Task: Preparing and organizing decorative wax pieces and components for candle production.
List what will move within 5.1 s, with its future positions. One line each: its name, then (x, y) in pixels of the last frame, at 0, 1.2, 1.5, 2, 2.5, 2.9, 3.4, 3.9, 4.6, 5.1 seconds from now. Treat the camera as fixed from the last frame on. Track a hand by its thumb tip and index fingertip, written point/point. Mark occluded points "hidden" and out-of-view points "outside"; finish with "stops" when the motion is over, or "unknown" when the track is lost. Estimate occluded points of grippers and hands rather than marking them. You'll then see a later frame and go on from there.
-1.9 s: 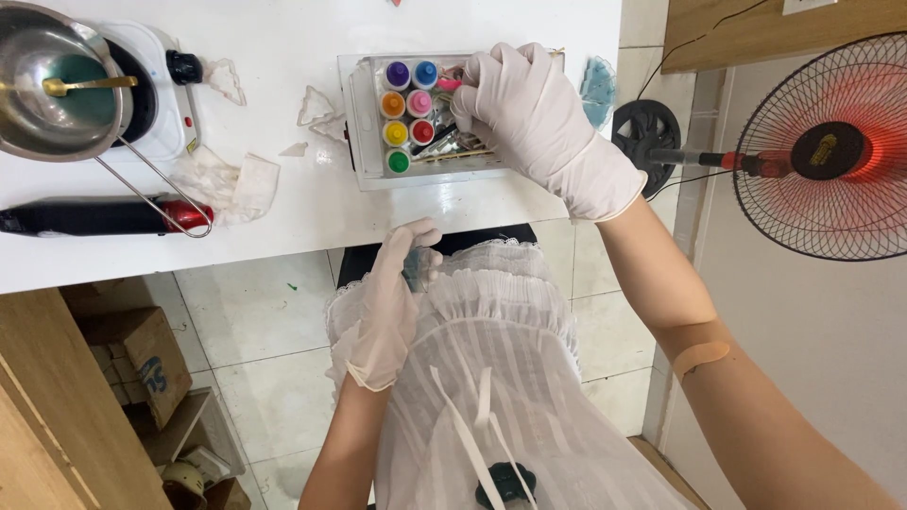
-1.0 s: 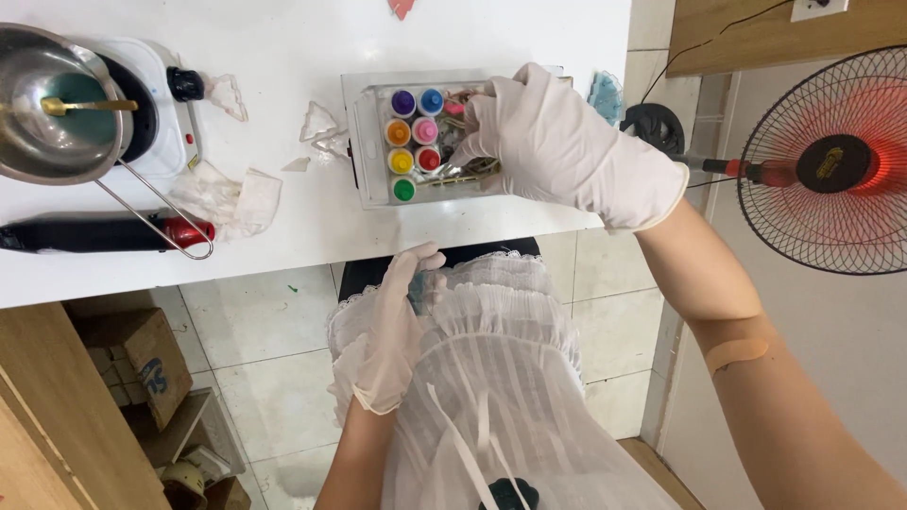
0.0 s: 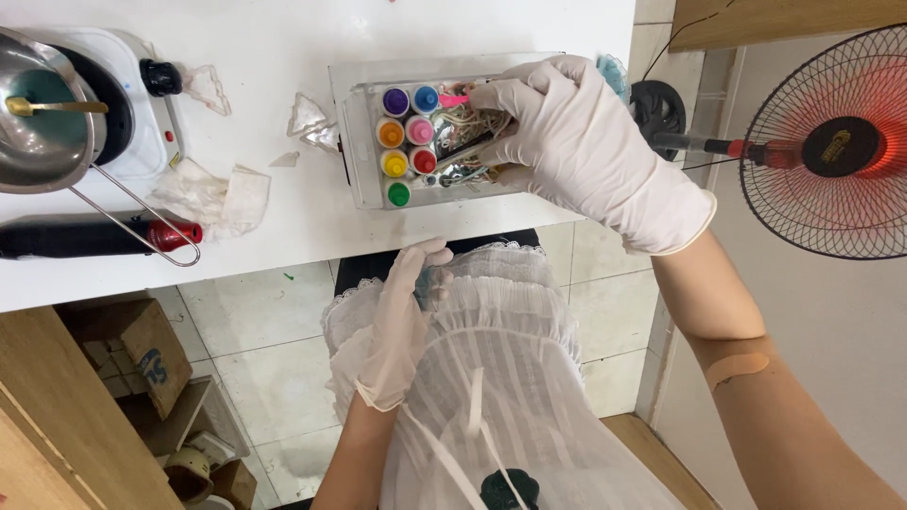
teal wax tree in clear mold: (427, 286) (425, 287) (423, 287) (424, 288) (424, 290) (435, 246) (424, 204) (422, 184) (411, 180) hidden
thin wooden stick: (475, 152) (466, 161) (450, 161) (437, 174) (585, 418) stops
left hand: (415, 253)/(439, 244) (416, 253)/(439, 244) (414, 251)/(438, 243) (416, 254)/(440, 244) (418, 254)/(440, 243) (479, 228)/(456, 182) (482, 179)/(485, 164) (479, 165)/(477, 148) (478, 165)/(477, 139) (480, 172)/(486, 166)
right hand: (504, 177)/(484, 156) (489, 179)/(499, 159) (472, 168)/(466, 118) (478, 172)/(472, 158) (508, 166)/(516, 162) (503, 159)/(507, 149) (501, 192)/(514, 162) (508, 184)/(515, 158) (511, 183)/(519, 174) (526, 189)/(512, 140)

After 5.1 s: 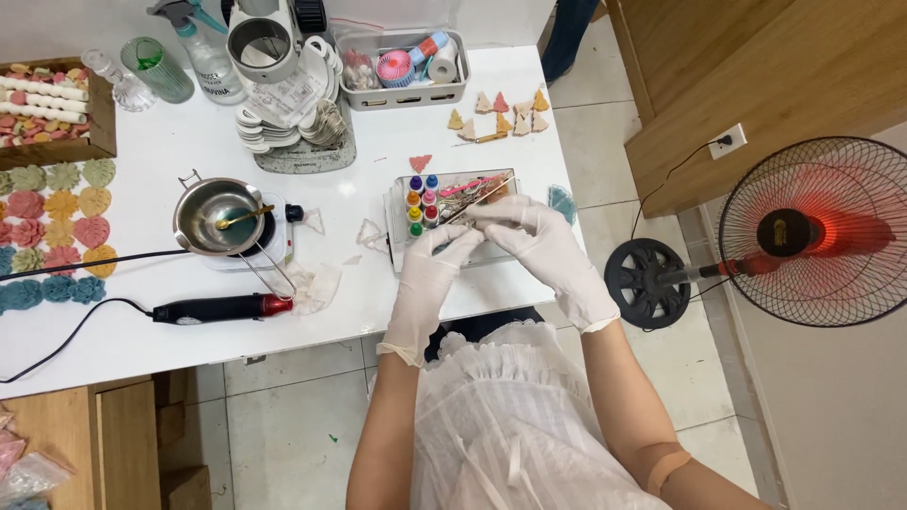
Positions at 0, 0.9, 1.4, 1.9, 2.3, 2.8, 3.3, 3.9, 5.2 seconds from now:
teal wax tree in clear mold: hidden hidden hidden hidden (419, 233) (400, 198) (381, 162) hidden (433, 252)
small metal pin: (472, 224) (471, 241) (475, 239) (476, 240) (507, 216) hidden hidden hidden (489, 228)
left hand: (472, 234)/(477, 235) (468, 254)/(466, 249) (467, 247)/(464, 244) (470, 248)/(480, 251) (389, 210)/(410, 184) (308, 148)/(284, 136) (330, 137)/(340, 108) (586, 308)/(536, 266) (406, 235)/(446, 218)
right hand: (493, 230)/(481, 207) (478, 245)/(479, 244) (485, 241)/(489, 240) (489, 252)/(480, 228) (512, 223)/(509, 213) (393, 302)/(390, 288) (393, 337)/(391, 325) (659, 126)/(633, 109) (509, 218)/(509, 202)

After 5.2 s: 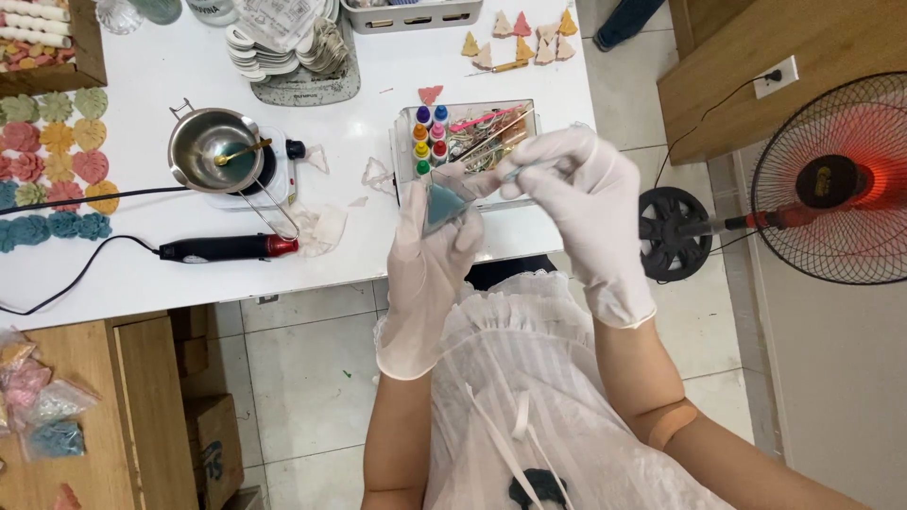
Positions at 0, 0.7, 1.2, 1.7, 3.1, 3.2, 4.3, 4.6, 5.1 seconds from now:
teal wax tree in clear mold: (444, 205) (446, 193) (466, 190) (462, 200) (455, 229) (462, 239) stops
small metal pin: (505, 178) (491, 185) (482, 199) (472, 214) (486, 223) (488, 224) hidden hidden hidden
left hand: (415, 186)/(458, 167) (425, 200)/(436, 155) (469, 224)/(445, 157) (452, 242)/(444, 194) (478, 242)/(445, 194) (487, 250)/(463, 208) (496, 248)/(466, 193) stops
right hand: (528, 168)/(528, 149) (511, 181)/(506, 175) (493, 201)/(497, 191) (481, 217)/(490, 211) (501, 225)/(506, 217) (500, 223)/(507, 221) (487, 220)/(496, 216) stops

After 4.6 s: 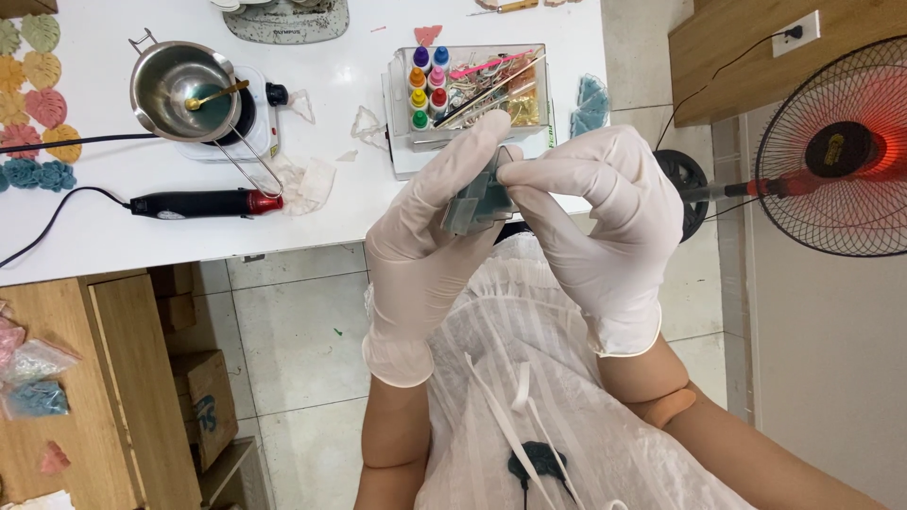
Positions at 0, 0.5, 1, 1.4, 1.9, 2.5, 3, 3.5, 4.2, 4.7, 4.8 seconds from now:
teal wax tree in clear mold: (478, 198) (480, 198) (474, 181) (466, 161) (484, 193) (542, 208) (607, 85) (568, 92) stops
small metal pin: hidden hidden (495, 168) hidden hidden hidden hidden hidden (612, 79) (606, 101) (605, 105)
left hand: (514, 215)/(488, 148) (512, 213)/(488, 150) (502, 208)/(480, 131) (432, 167)/(453, 96) (448, 155)/(497, 173) (509, 152)/(545, 201) (533, 193)/(555, 236) (516, 202)/(535, 237) (502, 208)/(523, 238) (497, 221)/(511, 254) (493, 223)/(510, 255)
right hand: (509, 183)/(521, 181) (506, 184)/(515, 181) (527, 185)/(527, 161) (541, 171)/(546, 144) (506, 240)/(506, 141) (558, 241)/(554, 173) (599, 110)/(615, 53) (565, 111)/(562, 72) (609, 103)/(614, 82) (598, 142)/(604, 117) (595, 145)/(600, 119)

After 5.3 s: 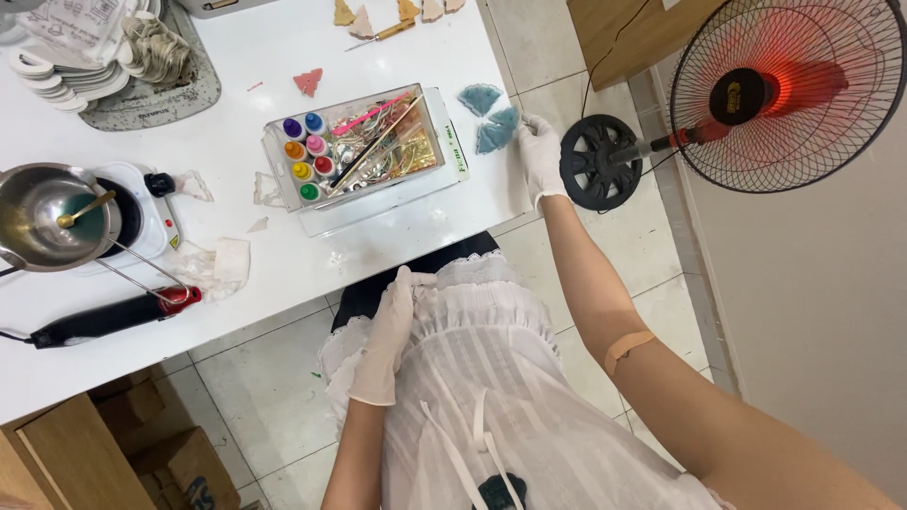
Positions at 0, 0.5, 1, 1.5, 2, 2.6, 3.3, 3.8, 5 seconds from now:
left hand: (403, 266)/(436, 285) (399, 271)/(431, 288) (451, 242)/(466, 250) (445, 63)/(438, 73) (442, 70)/(434, 95) (440, 98)/(429, 92) (441, 85)/(433, 102) (447, 114)/(427, 87) (444, 141)/(428, 90)
right hand: (520, 125)/(525, 113) (511, 111)/(511, 108) (511, 107)/(512, 113) (501, 111)/(501, 111) stops

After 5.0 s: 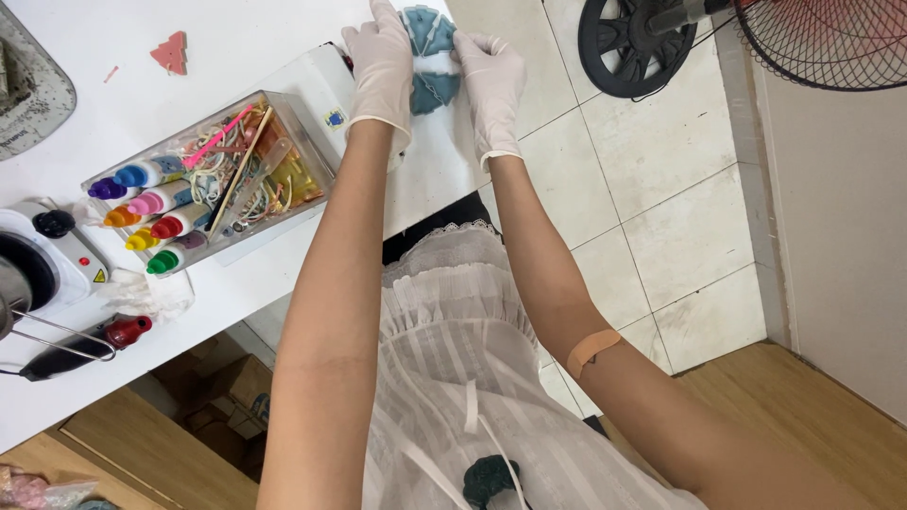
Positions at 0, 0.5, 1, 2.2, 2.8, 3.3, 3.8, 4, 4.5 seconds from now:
teal wax tree piece: (435, 91) (435, 91) (435, 91) (474, 119) (362, 251) (328, 257) (308, 270) stops
thin wooden stick: (241, 170) (241, 170) (241, 170) (241, 170) (241, 170) (241, 170) (241, 170) (241, 170) (282, 228)
left hand: (404, 69)/outside (401, 61)/outside (385, 15)/(391, 29) (487, 256)/(457, 199) (323, 319)/(326, 296) (332, 300)/(329, 280) (320, 295)/(319, 277) (319, 299)/(313, 281) (328, 298)/(321, 279)
right hand: (458, 34)/(460, 39) (457, 35)/(459, 40) (460, 36)/(461, 41) (469, 137)/(490, 98) (388, 254)/(362, 229) (365, 257)/(334, 233) (283, 258)/(292, 235) (280, 243)/(291, 220) (308, 220)/(288, 205)

